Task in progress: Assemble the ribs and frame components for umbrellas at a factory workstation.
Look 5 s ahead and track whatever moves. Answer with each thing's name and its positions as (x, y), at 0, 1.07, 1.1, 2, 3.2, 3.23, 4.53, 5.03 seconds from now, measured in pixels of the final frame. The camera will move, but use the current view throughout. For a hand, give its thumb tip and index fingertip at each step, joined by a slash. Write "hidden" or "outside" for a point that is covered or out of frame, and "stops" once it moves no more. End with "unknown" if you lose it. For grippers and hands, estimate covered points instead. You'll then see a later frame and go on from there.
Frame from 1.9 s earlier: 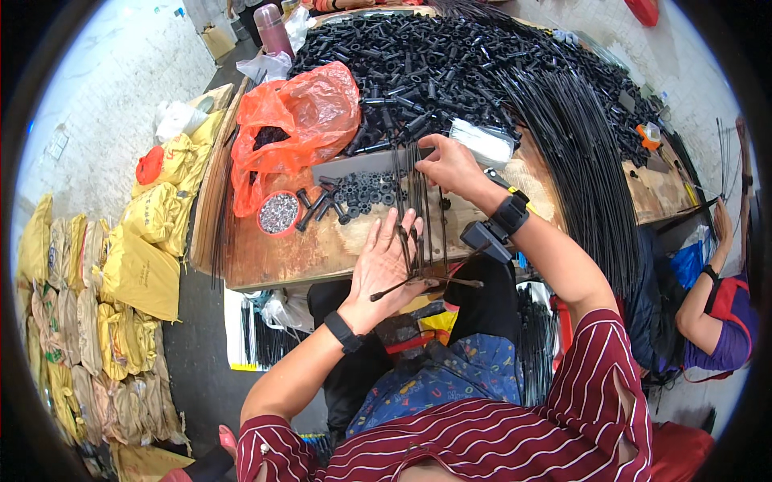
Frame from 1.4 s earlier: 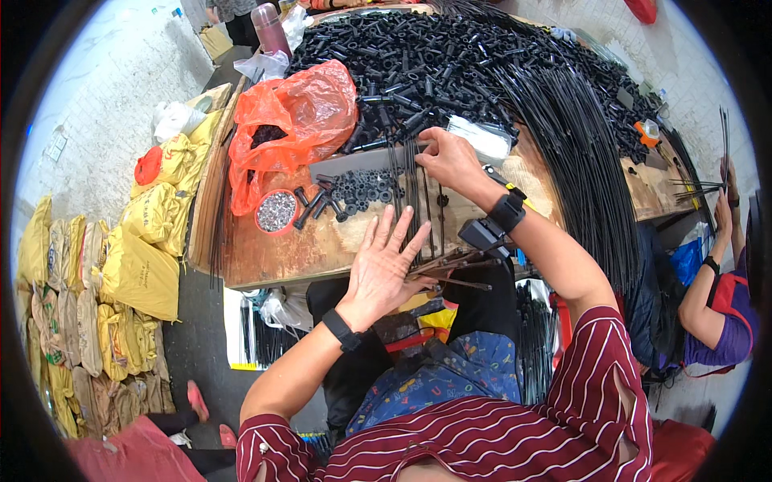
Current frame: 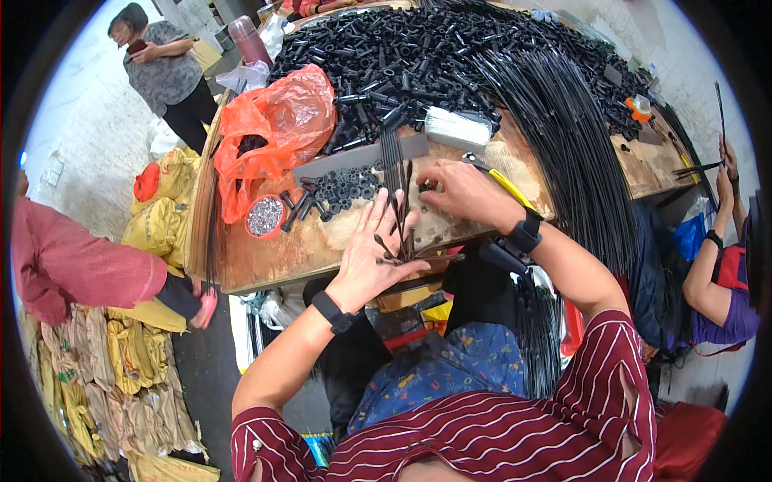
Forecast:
thin silver wire: hidden (457, 126) (460, 126) (405, 134) stops
right hand: (427, 194)/(426, 180) (471, 130)/(475, 130) (472, 129)/(476, 129) (423, 138)/(413, 136) (425, 138)/(422, 138) (426, 138)/(422, 138) (424, 138)/(419, 137) (422, 137)/(414, 135)

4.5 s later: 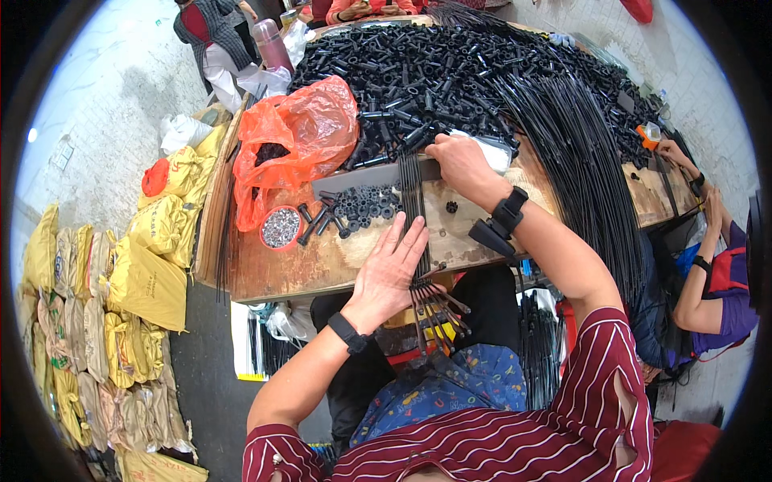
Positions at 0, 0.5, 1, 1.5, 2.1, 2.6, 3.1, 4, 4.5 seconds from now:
right hand: (442, 160)/(437, 159) (441, 158)/(432, 155) (435, 157)/(421, 152) (435, 159)/(419, 153) (429, 158)/(413, 152) (433, 156)/(416, 148) (431, 156)/(412, 148) (433, 156)/(418, 154) (432, 156)/(417, 154)

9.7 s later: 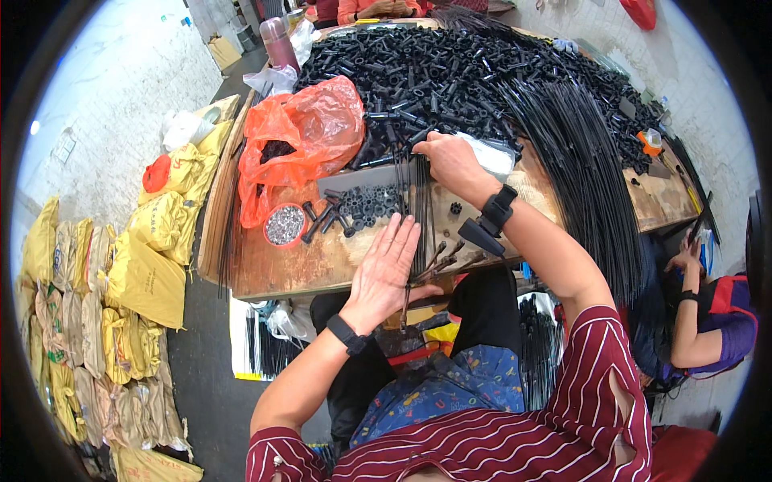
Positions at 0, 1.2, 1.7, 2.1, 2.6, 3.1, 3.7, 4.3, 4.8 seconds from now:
thin silver wire: (413, 154) (402, 157) (402, 155) (408, 158) (402, 159) (394, 158) stops
right hand: (432, 158)/(420, 153) (425, 162)/(405, 153) (424, 158)/(406, 147) (435, 160)/(420, 152) (432, 160)/(415, 149) (428, 160)/(410, 147) (432, 145)/(422, 141) (485, 146)/(485, 150) (452, 149)/(450, 148)

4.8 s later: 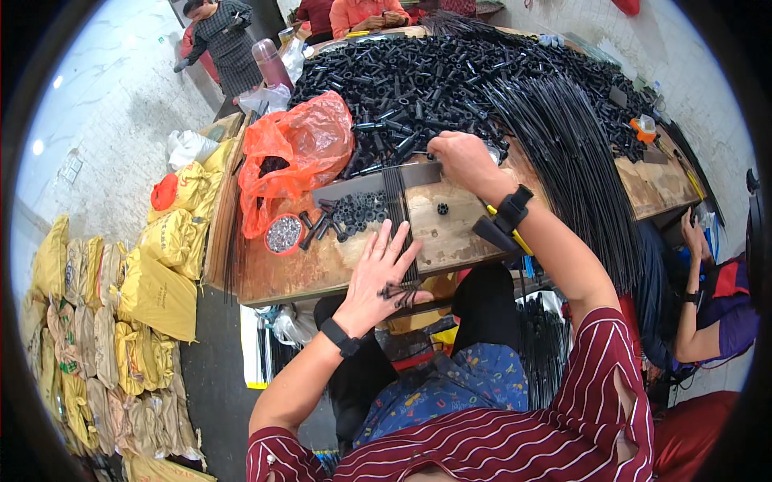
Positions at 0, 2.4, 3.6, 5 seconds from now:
right hand: (438, 152)/(436, 151) (424, 162)/(413, 162) (412, 162)/(405, 162) (459, 142)/(454, 140)

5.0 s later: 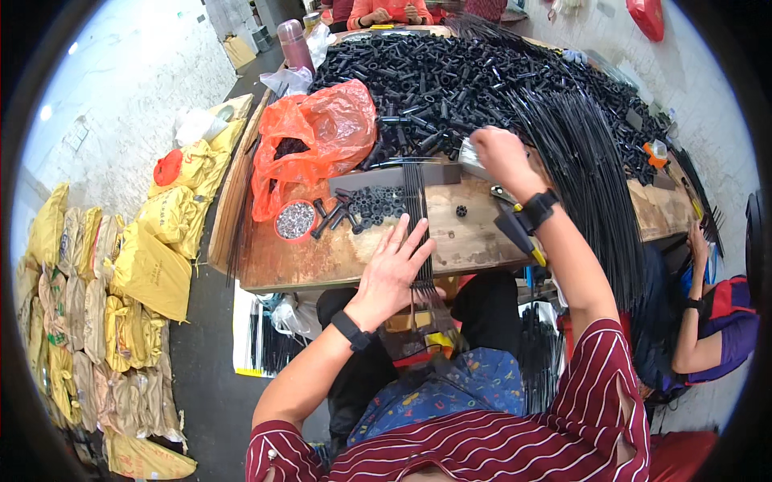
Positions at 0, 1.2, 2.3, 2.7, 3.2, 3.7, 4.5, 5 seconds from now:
bunch of black umbrella ribs: (419, 236) (421, 245) (425, 245) (426, 244) (431, 242) (429, 242) (428, 240) (345, 187)
thin silver wire: (470, 145) (486, 173) (464, 181) (461, 179) (464, 180) (455, 184) (433, 199) hidden
left hand: (441, 292)/(431, 242) (443, 224)/(450, 213) (447, 200)/(449, 181) (452, 203)/(458, 184) (455, 201)/(463, 209) (458, 199)/(463, 213) (442, 265)/(450, 258) (342, 143)/(373, 167)
right hand: (480, 146)/(475, 143) (510, 181)/(505, 171) (492, 188)/(487, 177) (510, 185)/(493, 172) (508, 187)/(489, 175) (500, 195)/(481, 185) (467, 171)/(452, 156) (423, 178)/(408, 169)

